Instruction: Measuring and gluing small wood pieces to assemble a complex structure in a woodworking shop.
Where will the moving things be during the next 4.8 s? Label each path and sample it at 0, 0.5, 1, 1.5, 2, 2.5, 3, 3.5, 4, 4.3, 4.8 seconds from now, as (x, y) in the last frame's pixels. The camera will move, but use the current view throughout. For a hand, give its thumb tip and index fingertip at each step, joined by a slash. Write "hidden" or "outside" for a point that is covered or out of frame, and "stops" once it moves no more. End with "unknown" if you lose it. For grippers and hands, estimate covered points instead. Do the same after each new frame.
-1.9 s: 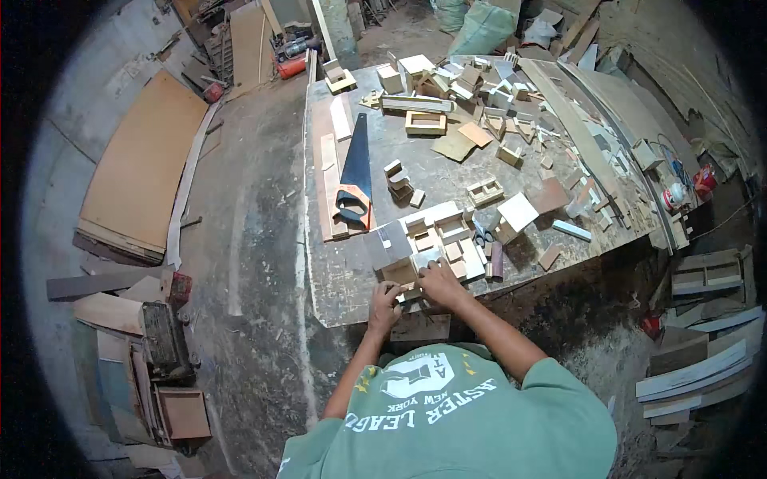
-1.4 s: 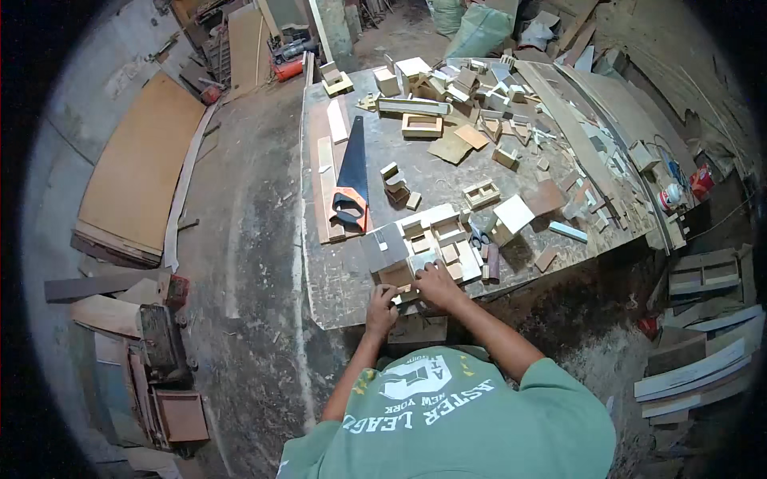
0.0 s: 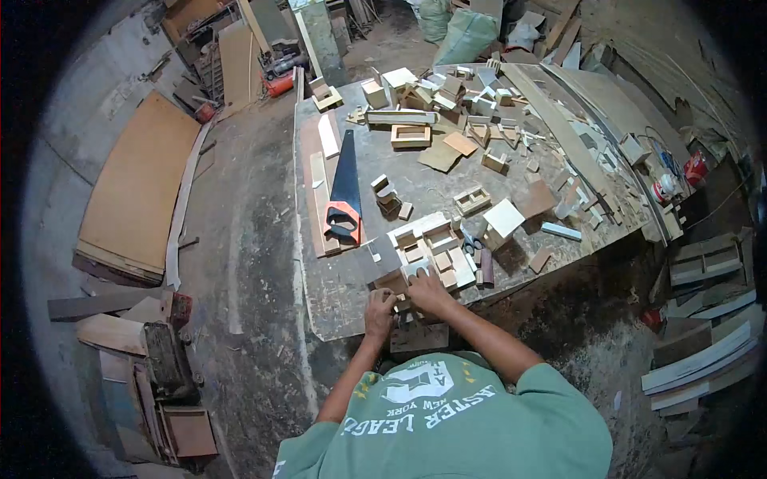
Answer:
left hand: (394, 312)/(396, 299) (388, 309)/(391, 298) (368, 312)/(368, 304) (360, 306)/(359, 299) (351, 312)/(353, 305) (366, 333)/(367, 325) (331, 343)/(341, 330) (300, 363)/(309, 352) (299, 371)/(308, 359) (307, 370)/(316, 359) (399, 361)/(410, 350)
right hand: (414, 294)/(414, 293) (452, 285)/(455, 282) (477, 275)/(478, 287) (488, 268)/(484, 267) (522, 260)/(519, 266) (505, 286)/(503, 290) (486, 298)/(482, 304) (412, 339)/(410, 340) (381, 323)/(361, 318) (411, 335)/(404, 334) (529, 345)/(524, 354)

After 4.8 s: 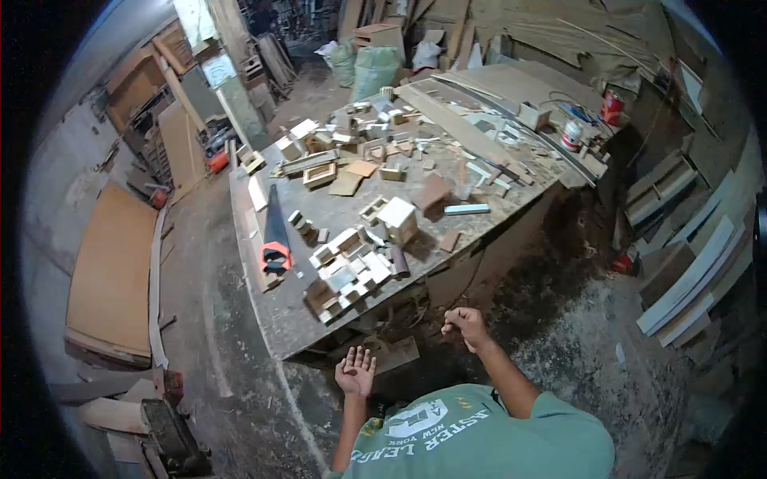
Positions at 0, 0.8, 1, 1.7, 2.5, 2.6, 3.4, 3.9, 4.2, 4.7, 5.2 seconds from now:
small pale wood slat: hidden hidden hidden hidden (534, 156) (534, 156) (534, 156) (532, 156) (517, 192) (496, 203) (491, 216)
left hand: (343, 359)/(352, 348) (428, 287)/(436, 279) (439, 260)/(445, 256) (465, 230)/(467, 231) (491, 217)/(491, 219) (492, 207)/(491, 208) (500, 192)/(496, 192) (506, 184)/(501, 184) (518, 184)/(512, 181) (501, 200)/(497, 195) (496, 211)/(490, 208)
right hand: (451, 311)/(451, 321) (523, 274)/(523, 285) (515, 249)/(515, 254) (506, 230)/(509, 230) (534, 195)/(537, 198) (539, 187)/(540, 190) (538, 149)/(536, 149) (539, 152)/(534, 149) (527, 183)/(520, 182) (542, 174)/(543, 172) (542, 178)/(544, 169)

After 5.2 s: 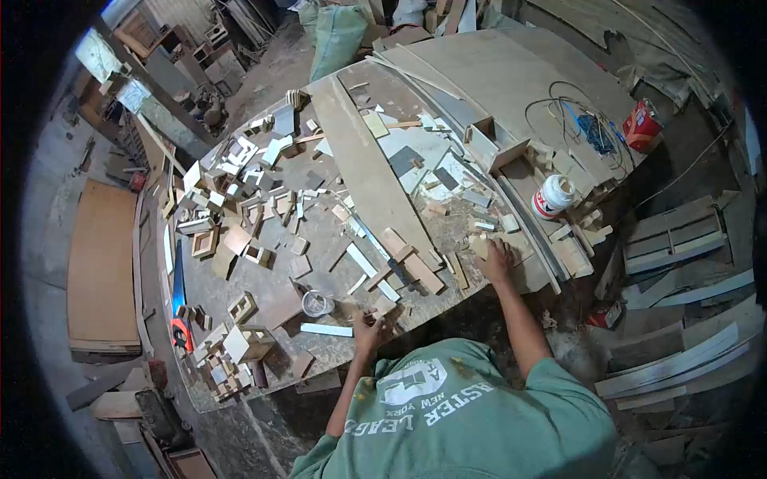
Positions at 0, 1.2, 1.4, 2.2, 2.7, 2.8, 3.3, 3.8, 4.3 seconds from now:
flat brown wood strip: (334, 257) (334, 257) (334, 257) (328, 251) (343, 249) (353, 250) (386, 270) (387, 280) (374, 325)
yellowish plywood rectangle: (481, 245) (382, 308) (377, 308) (380, 290) stops
small pale wood slat: (383, 311) (400, 312) hidden hidden hidden hidden hidden hidden hidden
left hand: (382, 317)/(376, 309) (378, 309)/(377, 308) (375, 311)/(374, 310) (347, 258)/(338, 250) (353, 260)/(340, 259) (360, 260)/(346, 258) (387, 283)/(379, 268) (370, 295)/(363, 279) (363, 331)/(353, 316)
right hand: (479, 257)/(489, 242) (431, 286)/(429, 275) (418, 281)/(419, 271) (424, 274)/(427, 263) (450, 267)/(453, 265) (445, 265)/(447, 262) (407, 261)/(403, 245) (414, 278)/(413, 274) (398, 318)/(393, 305)

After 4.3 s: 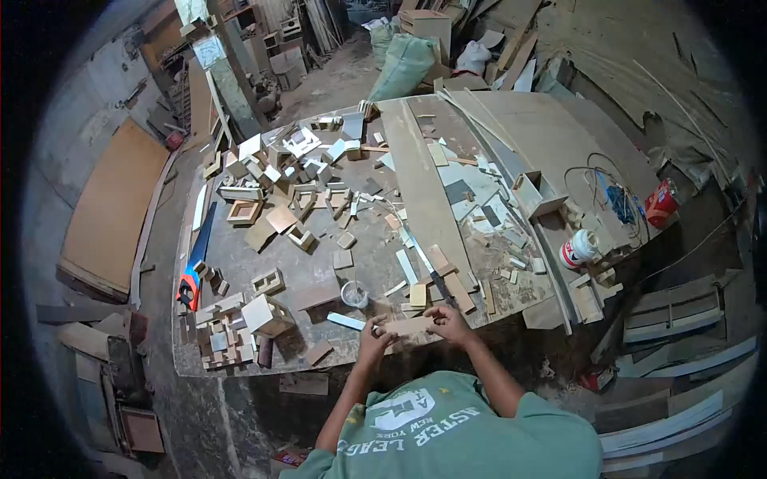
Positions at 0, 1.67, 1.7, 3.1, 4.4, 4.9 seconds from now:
thin black-handled saw: (427, 265) (374, 337) (368, 342) (223, 430) (187, 364) (209, 386)
flat brown wood strip: (409, 326) (361, 395) (360, 399) (241, 469) (172, 355) (169, 352)
left hand: (393, 331)/(386, 315) (368, 402)/(375, 397) (367, 405)/(374, 400) (253, 472)/(249, 464) (174, 362)/(176, 352) (168, 352)/(172, 345)
right hand: (429, 326)/(427, 314) (401, 374)/(398, 368) (397, 378)/(394, 370) (210, 421)/(215, 415) (201, 372)/(207, 373) (214, 385)/(221, 386)

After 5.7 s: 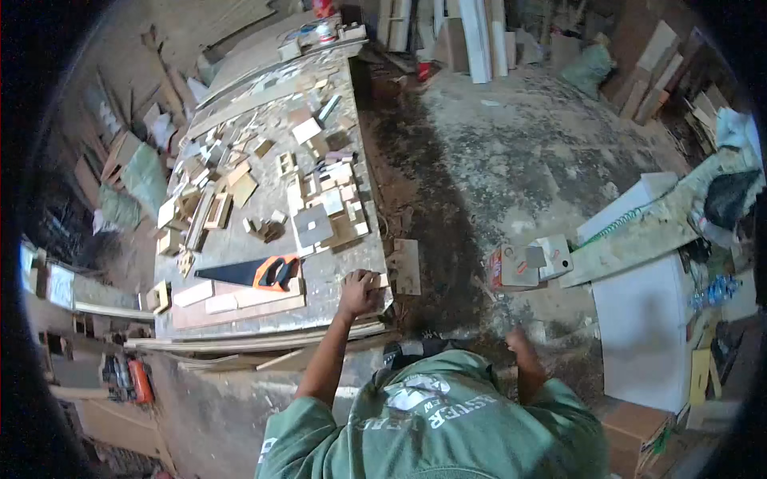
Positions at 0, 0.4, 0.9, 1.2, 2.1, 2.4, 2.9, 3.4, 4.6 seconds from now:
thin black-handled saw: (442, 298) (458, 309) (397, 296) stops
flat brown wood strip: (380, 281) (387, 276) (391, 275) (394, 275) (392, 275) (393, 274) (391, 276) (391, 279) (395, 281)
left hand: (378, 292)/(378, 274) (382, 288)/(379, 270) (388, 287)/(384, 268) (388, 285)/(384, 267) (389, 285)/(388, 266) (388, 284)/(384, 262) (381, 256)/(377, 250) (381, 260)/(378, 252) (383, 264)/(377, 253)
right hand: (506, 333)/(511, 325) (454, 321)/(460, 301) (398, 316)/(403, 294) (389, 315)/(395, 292) (392, 318)/(394, 299) (393, 318)/(397, 298) (388, 320)/(393, 300) (389, 319)/(396, 296) (393, 334)/(396, 310)

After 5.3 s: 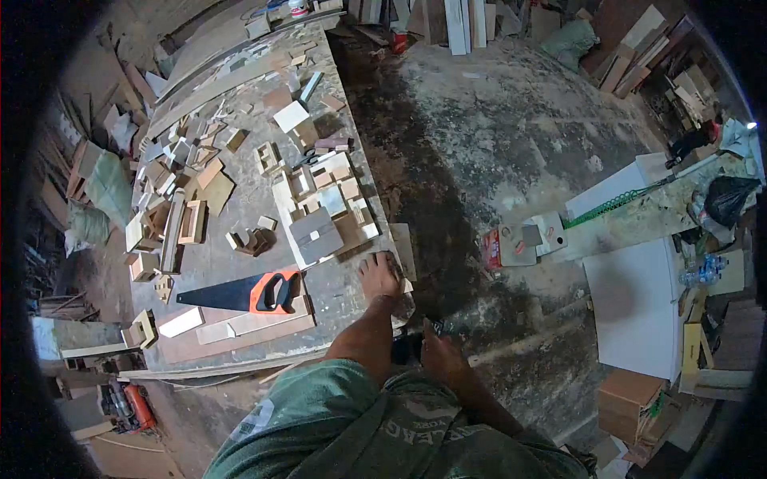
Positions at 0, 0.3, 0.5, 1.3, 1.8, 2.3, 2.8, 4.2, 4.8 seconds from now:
right hand: (421, 346)/(423, 323) (424, 350)/(425, 333) (418, 348)/(426, 339) (420, 343)/(429, 344) (410, 324)/(417, 316) (407, 313)/(416, 311) (411, 324)/(418, 321) (414, 329)/(421, 330) (413, 320)/(420, 318)

